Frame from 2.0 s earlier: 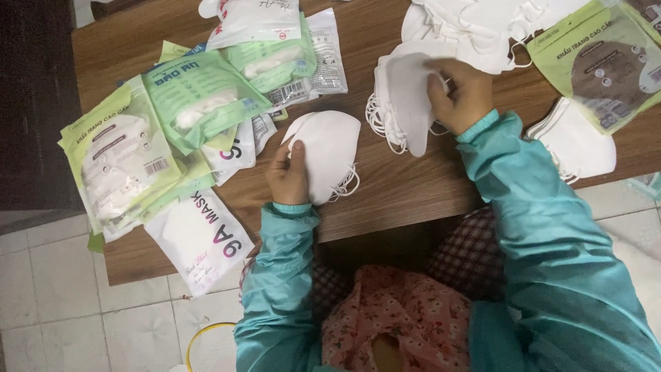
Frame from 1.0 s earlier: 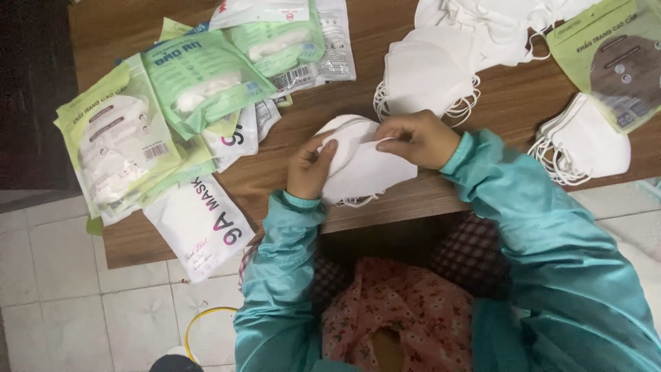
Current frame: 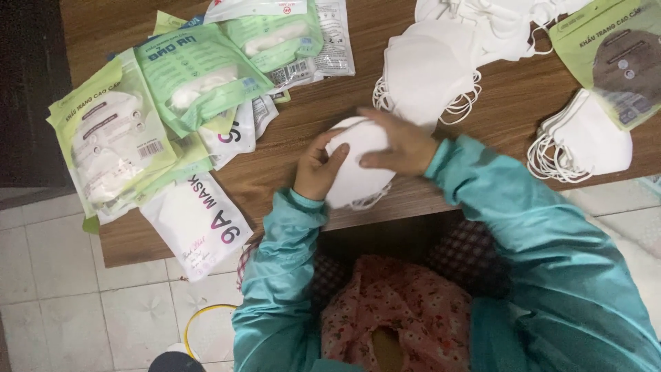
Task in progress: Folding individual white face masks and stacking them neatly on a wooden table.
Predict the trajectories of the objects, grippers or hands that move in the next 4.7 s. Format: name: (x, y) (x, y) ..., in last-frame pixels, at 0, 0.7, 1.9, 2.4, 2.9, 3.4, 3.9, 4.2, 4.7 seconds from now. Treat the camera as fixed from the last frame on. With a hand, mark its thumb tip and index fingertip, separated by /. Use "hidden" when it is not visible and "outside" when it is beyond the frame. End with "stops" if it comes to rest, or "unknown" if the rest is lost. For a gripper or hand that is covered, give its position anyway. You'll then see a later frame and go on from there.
stack of folded white face masks: (351, 160) (349, 149) (333, 139) (334, 140) (337, 140) (352, 149) stops
white face mask: (358, 161) (351, 146) (335, 136) (336, 136) (339, 137) hidden hidden hidden hidden
white face mask: (426, 74) (426, 74) (415, 83) (424, 85) (408, 115) (368, 163) (358, 143) stops
left hand: (345, 146)/(344, 130) (336, 145)/(339, 131) (324, 137)/(324, 124) (325, 137)/(325, 125) (334, 139)/(329, 128) (362, 154)/(361, 143) (331, 138)/(331, 136) stops
right hand: (361, 157)/(361, 109) (388, 109)/(388, 87) (444, 80)/(447, 50) (456, 71)/(471, 77) (417, 99)/(422, 111) (363, 137)/(369, 147) (437, 93)/(455, 56) (445, 90)/(462, 53) (444, 90)/(463, 50)

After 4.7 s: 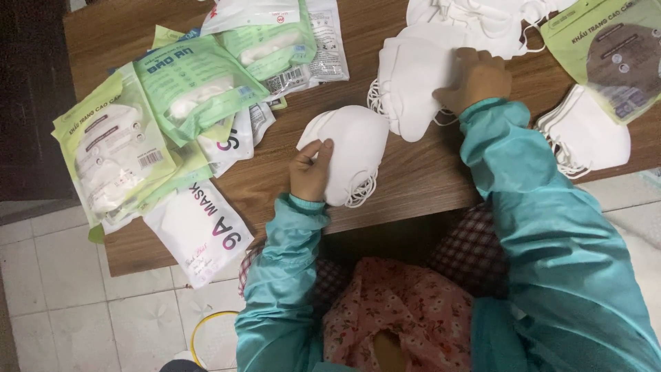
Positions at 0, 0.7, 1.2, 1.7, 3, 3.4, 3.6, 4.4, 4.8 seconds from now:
white face mask: (419, 85) (419, 85) (420, 86) (417, 93) (384, 150) (370, 156) (369, 156) (360, 151) (358, 151)
left hand: (330, 143)/(330, 139) (331, 143)/(332, 140) (332, 144)/(332, 140) (331, 143)/(327, 140) (338, 146)/(339, 147) (336, 146)/(341, 144) (335, 147)/(343, 145) (335, 145)/(340, 150) (334, 145)/(340, 154)
right hand: (439, 93)/(457, 53) (441, 93)/(457, 58) (444, 93)/(454, 65) (431, 76)/(443, 39) (397, 115)/(398, 106) (388, 119)/(391, 114) (387, 120)/(391, 115) (402, 96)/(406, 92) (431, 87)/(446, 53)

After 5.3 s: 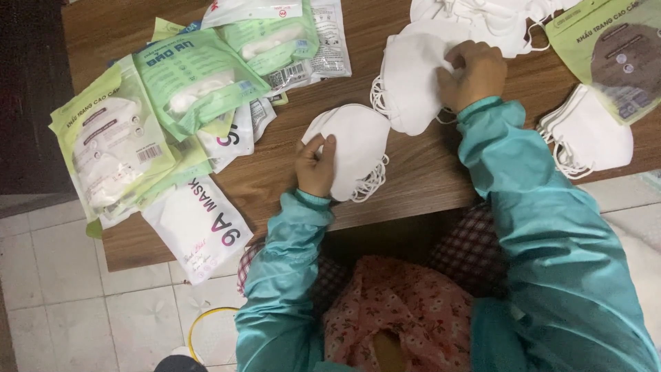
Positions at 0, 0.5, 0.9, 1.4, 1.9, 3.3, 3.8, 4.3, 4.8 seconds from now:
stack of folded white face masks: (350, 149) (351, 146) (335, 129) (335, 129) (335, 129) (346, 149) (347, 145) (330, 127) (330, 127)
white face mask: (416, 83) (411, 102) (365, 154) (371, 174) (374, 176) (346, 147) (344, 144) hidden hidden
white face mask: hidden hidden (425, 68) (425, 68) (425, 68) (416, 80) (410, 109) (361, 154) (365, 163)
left hand: (331, 139)/(333, 137) (330, 140)/(333, 134) (348, 144)/(352, 134) (359, 155)/(365, 145) (357, 155)/(368, 144) (326, 143)/(329, 129) (343, 146)/(330, 125) (349, 150)/(352, 139) (347, 150)/(351, 142)
right hand: (443, 73)/(449, 60) (434, 77)/(429, 61) (380, 141)/(367, 133) (371, 147)/(371, 142) (373, 144)/(374, 136) (439, 80)/(451, 55) (419, 93)/(411, 83) (368, 134)/(364, 111) (372, 123)/(370, 117)

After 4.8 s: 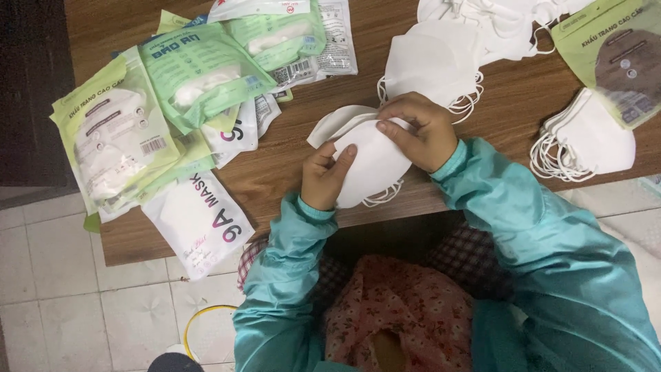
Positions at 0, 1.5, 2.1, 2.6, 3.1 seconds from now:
stack of folded white face masks: (336, 124) (347, 145) (331, 129) (331, 129) (364, 158)
white face mask: (370, 161) (347, 141) hidden hidden hidden
white face mask: (428, 66) (423, 83) (361, 167) (364, 173) (373, 164)
left hand: (352, 148)/(355, 141) (328, 139)/(327, 124) (357, 154)/(357, 137) (349, 150)/(351, 135) (346, 147)/(352, 131)
right hand: (377, 122)/(375, 116) (438, 76)/(435, 56) (359, 147)/(354, 121) (372, 135)/(368, 119) (413, 88)/(413, 77)

